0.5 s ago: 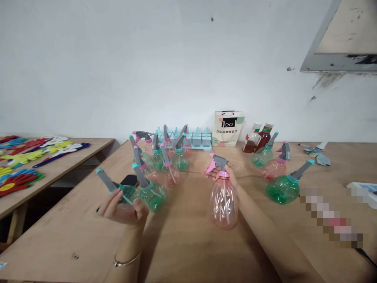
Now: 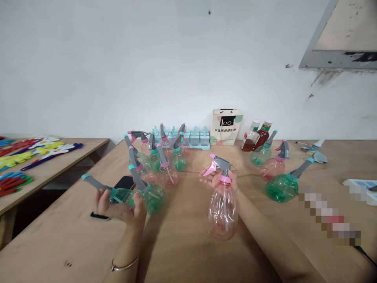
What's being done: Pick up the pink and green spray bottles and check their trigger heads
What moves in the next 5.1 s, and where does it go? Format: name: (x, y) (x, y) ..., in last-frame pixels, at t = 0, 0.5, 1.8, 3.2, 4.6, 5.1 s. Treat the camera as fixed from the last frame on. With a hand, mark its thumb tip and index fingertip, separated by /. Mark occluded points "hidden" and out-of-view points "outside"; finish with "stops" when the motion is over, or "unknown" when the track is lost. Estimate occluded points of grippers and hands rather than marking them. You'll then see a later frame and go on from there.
pink spray bottle: (223, 206) (217, 202) (224, 207) (295, 210) stops
green spray bottle: (151, 196) (151, 196) (156, 195) (186, 191) (221, 200) (220, 211)
left hand: (138, 191)/(107, 188) (141, 198)/(114, 192) (162, 185)/(143, 173) (193, 199)/(178, 183) (178, 175)/(159, 163) (178, 177)/(161, 164)
right hand: (229, 167)/(210, 172) (223, 165)/(208, 168) (226, 183)/(217, 176) unknown

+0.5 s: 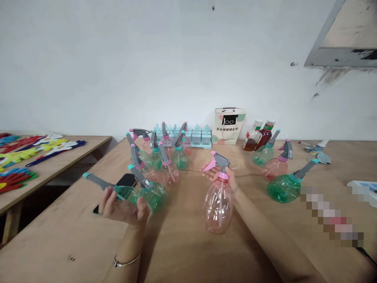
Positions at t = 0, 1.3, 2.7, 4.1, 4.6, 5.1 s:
pink spray bottle: (219, 201) (225, 206) (297, 210) stops
green spray bottle: (154, 193) (157, 193) (187, 190) (222, 200) (221, 210) (220, 210)
left hand: (142, 195)/(115, 190) (163, 183)/(144, 171) (194, 197)/(179, 181) (179, 174)/(160, 161) (179, 176)/(162, 163) (179, 177)/(166, 164)
right hand: (225, 164)/(210, 167) (227, 182)/(218, 175) unknown

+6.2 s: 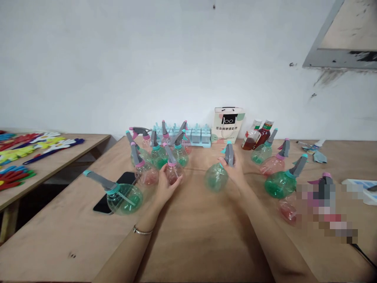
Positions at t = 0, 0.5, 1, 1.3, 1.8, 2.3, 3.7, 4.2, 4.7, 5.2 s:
green spray bottle: (219, 174) (234, 161) (241, 150) stops
pink spray bottle: (173, 171) (172, 171) (174, 171) (180, 174) (201, 194) (220, 201) (210, 217) (216, 223) (231, 167) (250, 163)
green spray bottle: (180, 156) (180, 156) (180, 156) (180, 156) (180, 156) (180, 156) (178, 155) (180, 159) (179, 164) (181, 165)
left hand: (180, 177)/(167, 163) (180, 178)/(167, 163) (181, 178)/(169, 163) (188, 183)/(175, 164) (207, 214)/(203, 180) (191, 188)/(186, 173) (186, 161)/(168, 151) (187, 164)/(174, 155) (186, 170)/(172, 159) (187, 171)/(174, 159)
right hand: (219, 158)/(221, 149) (228, 159)/(246, 149) (235, 150)/(251, 150) (230, 159)/(246, 157) (194, 179)/(196, 163) (219, 162)/(209, 170) (209, 167)/(206, 169) (211, 169)/(208, 175) (230, 147)/(229, 146) (249, 146)/(252, 147)

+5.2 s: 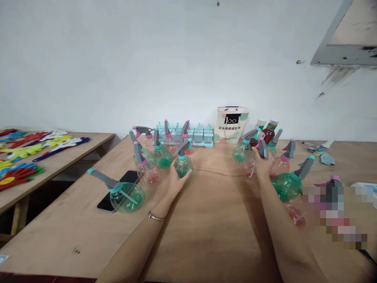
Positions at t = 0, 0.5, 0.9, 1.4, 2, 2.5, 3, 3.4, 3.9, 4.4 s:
green spray bottle: (183, 165) (184, 166) (202, 181) (217, 191) (226, 210) (225, 208) (228, 212) (224, 212) (219, 199) (248, 185)
pink spray bottle: (186, 142) (186, 142) (186, 142) (186, 142) (188, 159) (189, 175) (187, 189) stops
left hand: (189, 171)/(176, 158) (191, 171)/(178, 159) (211, 189)/(197, 176) (186, 175)/(192, 175) unknown
right hand: (253, 147)/(256, 147) (257, 156)/(269, 152) (194, 178)/(207, 156) (211, 165)/(208, 158) (212, 172)/(209, 176) (220, 162)/(216, 168) (224, 161)/(218, 170) (218, 160)/(214, 170) (219, 156)/(215, 161) (244, 164)/(247, 157)

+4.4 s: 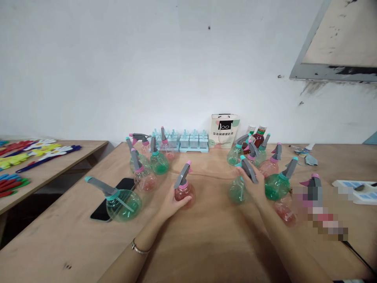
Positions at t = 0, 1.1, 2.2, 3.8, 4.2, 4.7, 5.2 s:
green spray bottle: (122, 203) (122, 203) (122, 202) hidden (170, 199) (173, 198) (182, 195)
green spray bottle: (242, 186) (254, 183) stops
pink spray bottle: (184, 193) (193, 197) (217, 210) (206, 216) (254, 224) (272, 215) (266, 208)
left hand: (189, 195)/(185, 181) (199, 205)/(195, 186) (93, 194)/(83, 185) unknown
right hand: (238, 167)/(240, 160) (190, 193)/(203, 166) (218, 170)/(204, 173) (206, 183)/(195, 179) (265, 198)/(265, 199) (280, 197)/(294, 193) unknown

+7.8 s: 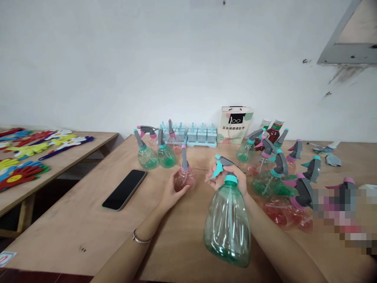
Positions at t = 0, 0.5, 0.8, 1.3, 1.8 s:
green spray bottle: (227, 219) (221, 220) (217, 218) (223, 174) (226, 151)
right hand: (224, 166)/(218, 170) (219, 168)/(211, 169) (216, 171)/(214, 176) (220, 159)/(229, 151) (218, 151)/(232, 143)

